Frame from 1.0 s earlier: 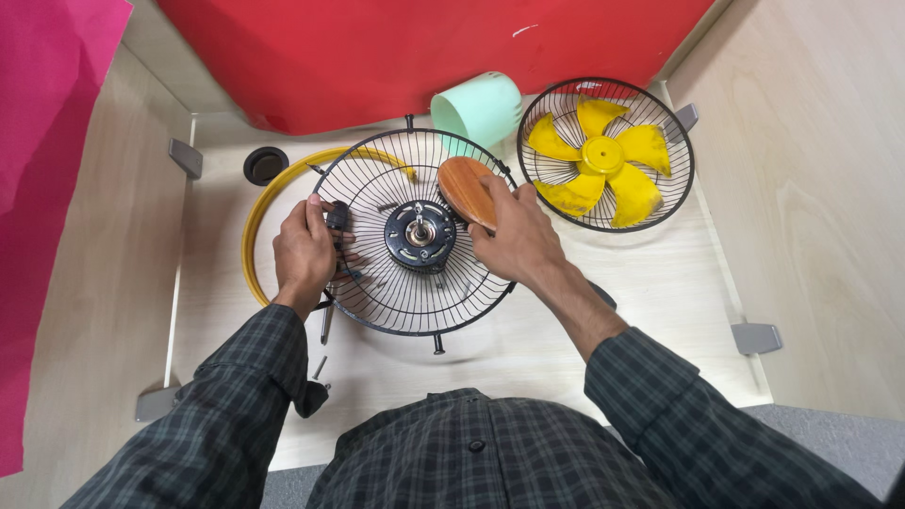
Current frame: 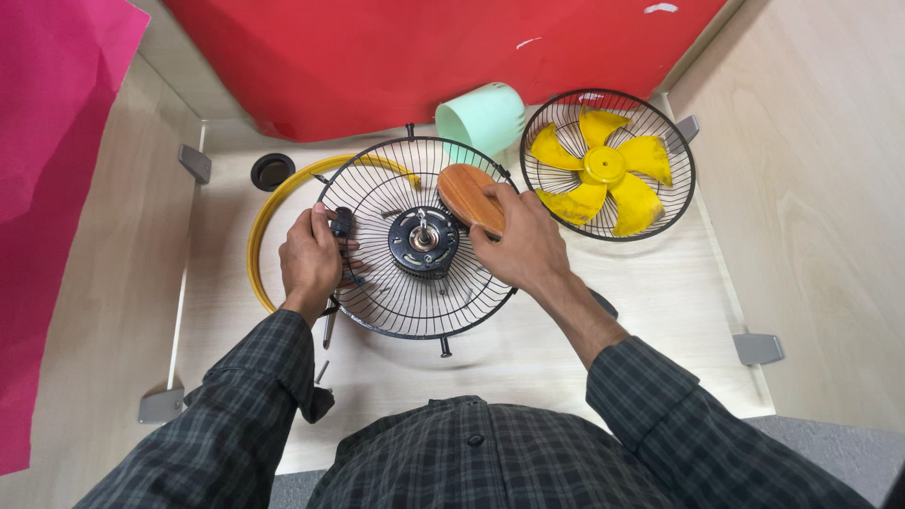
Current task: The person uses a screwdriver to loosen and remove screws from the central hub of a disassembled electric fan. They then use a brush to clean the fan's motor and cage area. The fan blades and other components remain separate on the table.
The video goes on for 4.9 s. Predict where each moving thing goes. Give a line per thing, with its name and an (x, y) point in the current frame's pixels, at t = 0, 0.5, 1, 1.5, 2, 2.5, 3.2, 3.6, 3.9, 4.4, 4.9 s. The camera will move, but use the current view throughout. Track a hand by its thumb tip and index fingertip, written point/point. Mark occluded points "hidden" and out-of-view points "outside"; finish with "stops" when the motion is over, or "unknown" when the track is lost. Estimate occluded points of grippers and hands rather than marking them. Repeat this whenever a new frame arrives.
wooden brush: (477, 202) (462, 184) (483, 205) (452, 170) (393, 202) (438, 172) (428, 166) (419, 173) (471, 164) (391, 202) (474, 165)
right hand: (476, 232)/(488, 190) (471, 222)/(473, 174) (487, 243)/(497, 197) (456, 202)/(459, 162) (416, 222)/(401, 179) (453, 198)/(458, 156) (447, 192)/(444, 145) (442, 196)/(435, 152) (487, 193)/(488, 147) (417, 219)/(407, 182) (495, 193)/(497, 157)

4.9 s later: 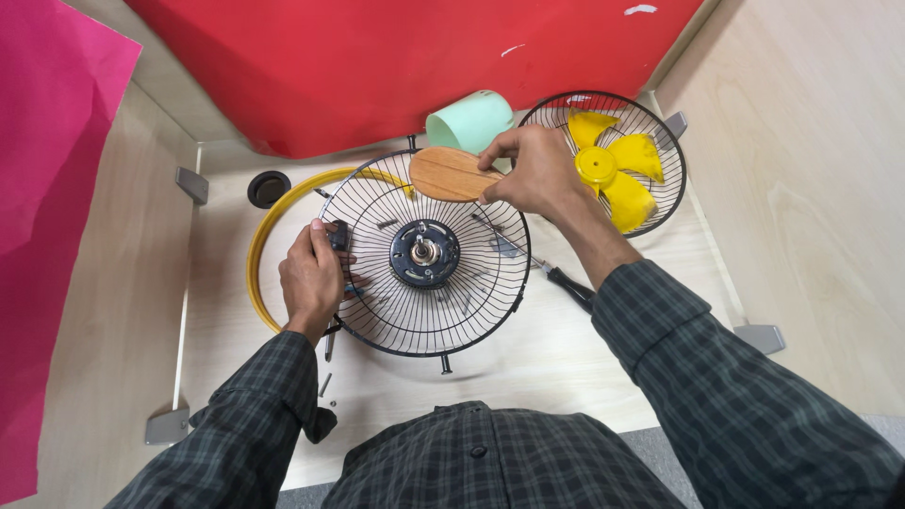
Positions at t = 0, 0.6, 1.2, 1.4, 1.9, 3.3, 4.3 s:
wooden brush: (462, 177) (388, 217) (463, 179) (433, 186) (402, 208) (459, 183) (429, 187)
right hand: (485, 203)/(484, 168) (423, 222)/(405, 199) (488, 200)/(487, 168) (453, 203)/(451, 175) (427, 216)/(419, 190) (471, 203)/(481, 173) (442, 203)/(448, 172)

